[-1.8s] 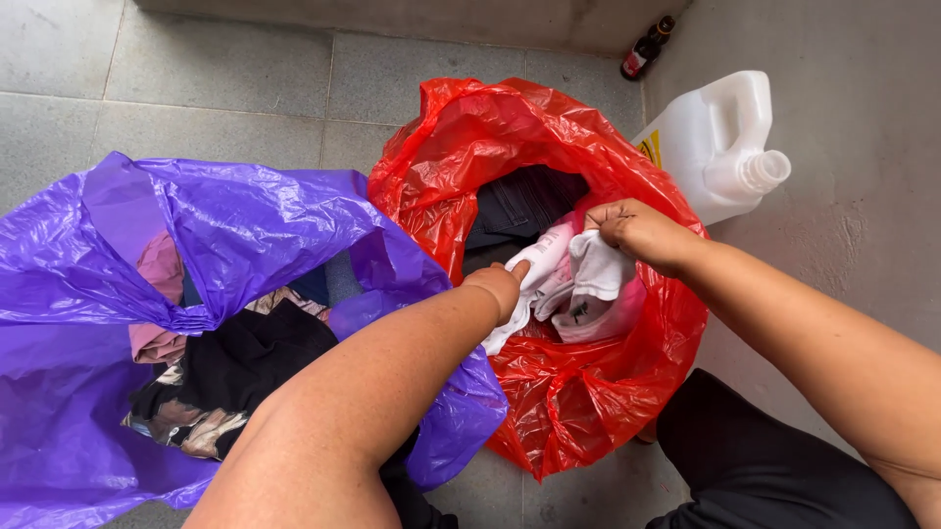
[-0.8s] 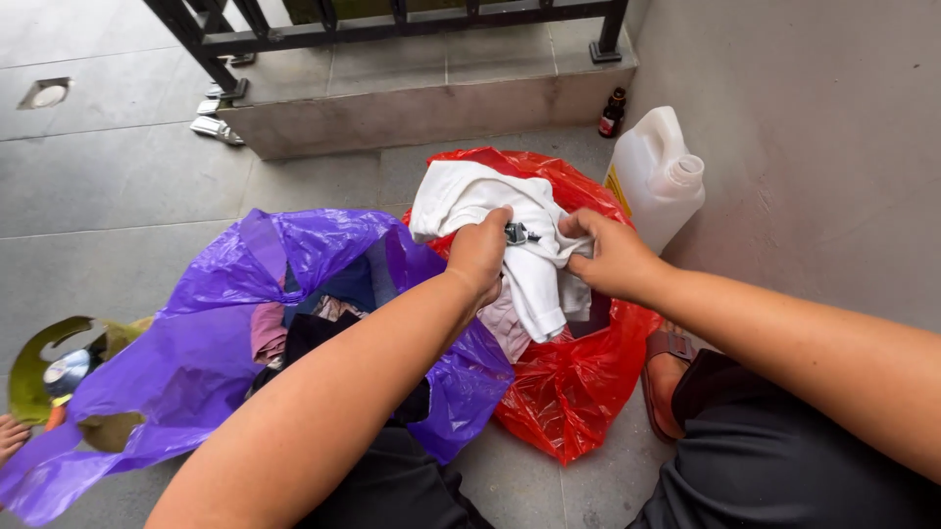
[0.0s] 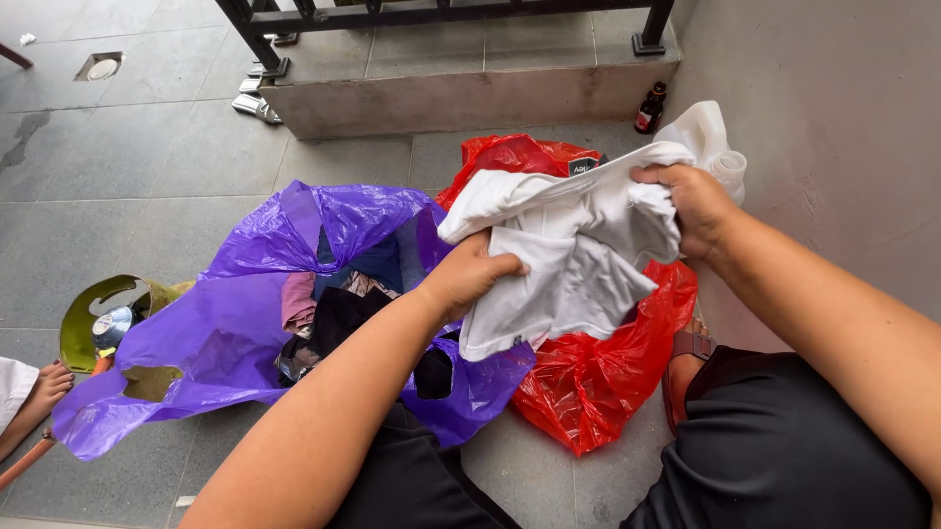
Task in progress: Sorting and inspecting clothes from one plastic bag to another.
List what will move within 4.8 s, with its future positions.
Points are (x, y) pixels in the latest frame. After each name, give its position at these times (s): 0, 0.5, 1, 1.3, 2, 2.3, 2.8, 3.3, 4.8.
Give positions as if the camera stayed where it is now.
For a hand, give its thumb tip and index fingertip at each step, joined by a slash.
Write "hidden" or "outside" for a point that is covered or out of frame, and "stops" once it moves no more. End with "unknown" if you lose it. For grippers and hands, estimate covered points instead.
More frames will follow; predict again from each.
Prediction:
white T-shirt with beach print: (566, 250) (523, 258) (528, 295) (526, 310) (547, 281) (556, 286) (553, 257) (596, 190) (544, 259)
left hand: (525, 274)/(517, 237) (537, 272)/(538, 231) (516, 296)/(544, 239) (507, 308)/(553, 254) (557, 295)/(559, 250) (560, 255)/(568, 232) (550, 216)/(555, 189) (511, 173)/(516, 157) (541, 201)/(538, 176)
right hand: (640, 172)/(635, 173) (586, 247)/(580, 178) (577, 250)/(567, 205) (574, 315)/(540, 242) (584, 228)/(588, 233) (582, 254)/(574, 204) (612, 328)/(594, 305) (741, 108)/(766, 75) (587, 219)/(573, 169)

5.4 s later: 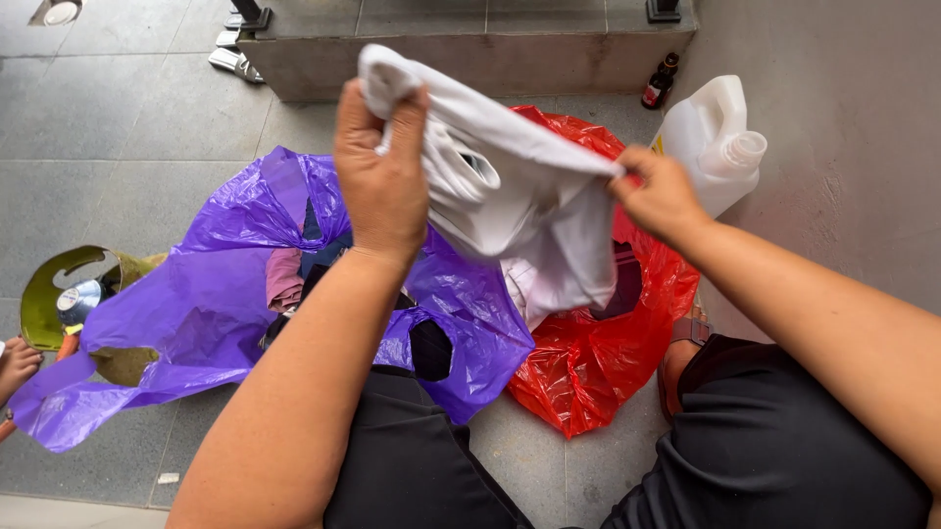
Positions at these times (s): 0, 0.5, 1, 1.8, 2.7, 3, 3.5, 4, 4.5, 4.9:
white T-shirt with beach print: (507, 184) (487, 195) (523, 240) (467, 197) (472, 198) (489, 204) (527, 199) (565, 252) (605, 232) (601, 250)
left hand: (422, 99)/(421, 98) (373, 84)/(371, 77) (499, 148)/(493, 131) (325, 82)/(330, 70) (338, 85)/(344, 72) (421, 104)/(426, 83) (506, 131)/(532, 108) (552, 230)/(578, 234) (530, 200)/(522, 209) (538, 161)/(543, 177)
right hand: (620, 185)/(615, 185) (606, 216)/(604, 214) (569, 280)/(568, 260) (596, 235)/(596, 232) (605, 274)/(579, 246) (570, 278)/(578, 269) (550, 267)/(546, 224) (583, 202)/(584, 181) (596, 191)/(584, 170) (598, 194)/(590, 167)

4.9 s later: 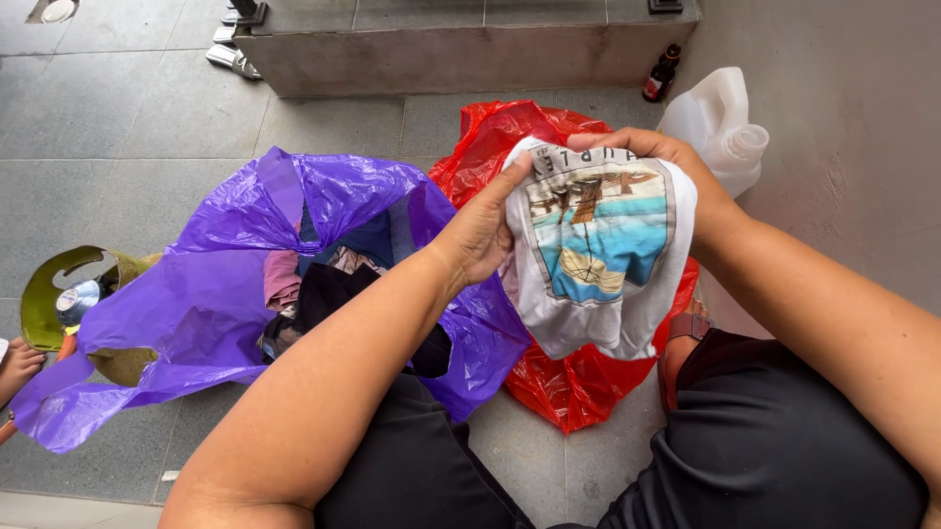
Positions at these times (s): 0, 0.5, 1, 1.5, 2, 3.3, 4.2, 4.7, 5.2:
white T-shirt with beach print: (600, 242) (586, 229) (581, 221) (555, 203) (568, 221) (542, 196) (544, 215) stops
left hand: (536, 152)/(542, 169) (499, 160)/(511, 159) (525, 182)/(543, 176) (512, 187)/(513, 156) (514, 198)/(523, 158) (522, 170)/(522, 152) (573, 181)/(558, 167) (585, 180)/(564, 173) (587, 185)/(569, 175)
right hand: (597, 185)/(589, 159) (589, 194)/(592, 142) (628, 157)/(669, 155) (634, 155)/(656, 154) (649, 150)/(613, 148) (641, 108)/(614, 141) (589, 179)/(600, 153) (589, 182)/(598, 176) (599, 185)/(606, 182)

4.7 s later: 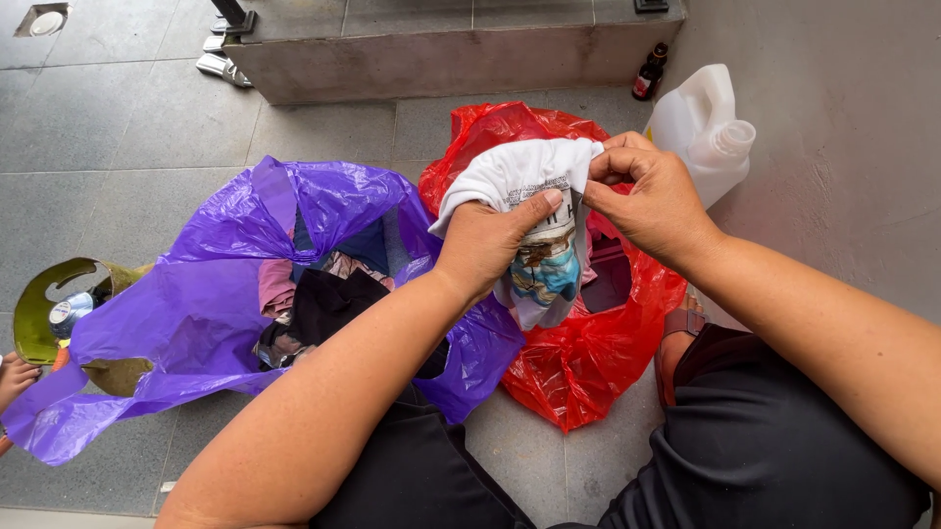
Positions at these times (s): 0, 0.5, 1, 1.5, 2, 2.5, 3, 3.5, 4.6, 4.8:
white T-shirt with beach print: (532, 223) (531, 225) (521, 220) (514, 215) (531, 220) (527, 222) (534, 226) (539, 229) (535, 208) (541, 208)
left hand: (567, 188)/(548, 181) (569, 193)/(552, 183) (532, 184)/(518, 178) (519, 195)/(513, 173) (524, 195)/(515, 181) (518, 206)/(516, 186) (540, 217)/(537, 197) (539, 227)/(540, 205) (543, 205)/(533, 177) (548, 208)/(535, 173)
right hand: (573, 189)/(582, 182) (583, 191)/(591, 188) (604, 191)/(604, 188) (595, 169)/(585, 185) (599, 157)/(610, 136) (585, 180)/(586, 137) (590, 183)/(593, 173) (605, 187)/(609, 186) (617, 148)/(598, 164) (642, 124)/(634, 133)

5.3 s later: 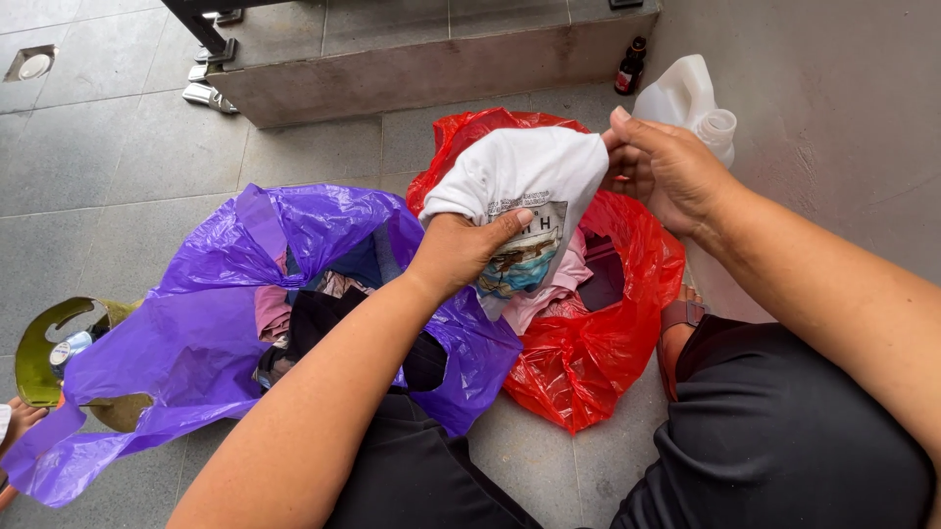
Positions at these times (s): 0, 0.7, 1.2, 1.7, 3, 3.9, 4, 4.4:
white T-shirt with beach print: (523, 213) (533, 213) (541, 213) (552, 182) (541, 227) (571, 243) stops
left hand: (529, 222)/(517, 188) (526, 209)/(516, 183) (488, 205)/(491, 173) (481, 174)/(502, 156) (495, 178)/(510, 168) (516, 181)/(495, 165) (517, 186)/(505, 158) (505, 200)/(506, 183)
right hand: (615, 114)/(604, 146) (587, 159)/(578, 161) (621, 129)/(610, 137) (639, 113)/(642, 89) (593, 228)/(572, 153) (594, 218)/(574, 198) stops

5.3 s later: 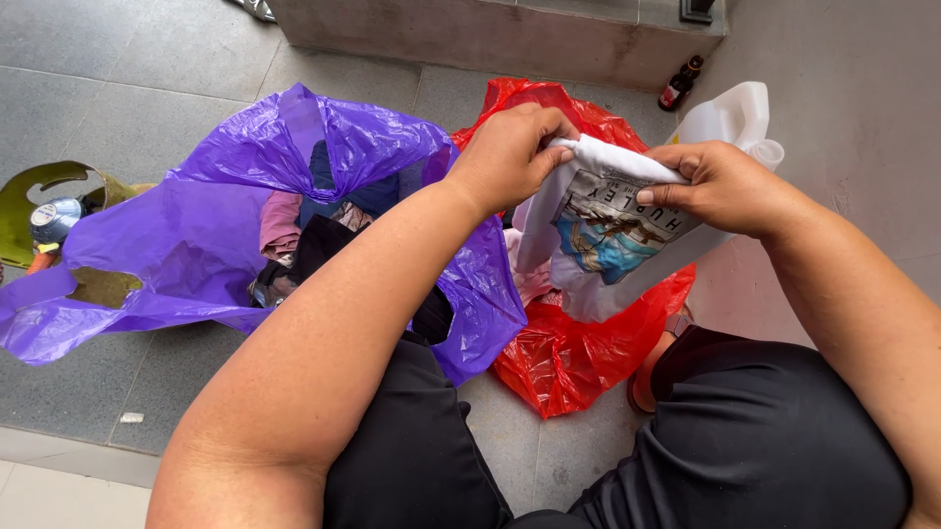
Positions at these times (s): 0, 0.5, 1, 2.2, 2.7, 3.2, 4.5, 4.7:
white T-shirt with beach print: (610, 228) (605, 233) (605, 204) (603, 184) (634, 194) (624, 152) (634, 139) (628, 153)
left hand: (563, 157)/(567, 141) (576, 198)/(574, 159) (545, 113)/(543, 99) (508, 73)/(551, 89) (493, 79)/(570, 145) (542, 165)/(554, 125) (527, 73)/(545, 47) (509, 75)/(541, 68)
right hand: (647, 204)/(630, 177) (644, 207)/(624, 180) (651, 179)/(640, 177) (694, 227)/(645, 157) (707, 144)/(682, 122) (720, 173)/(687, 125) (765, 86)/(764, 65) (763, 92)/(747, 74)

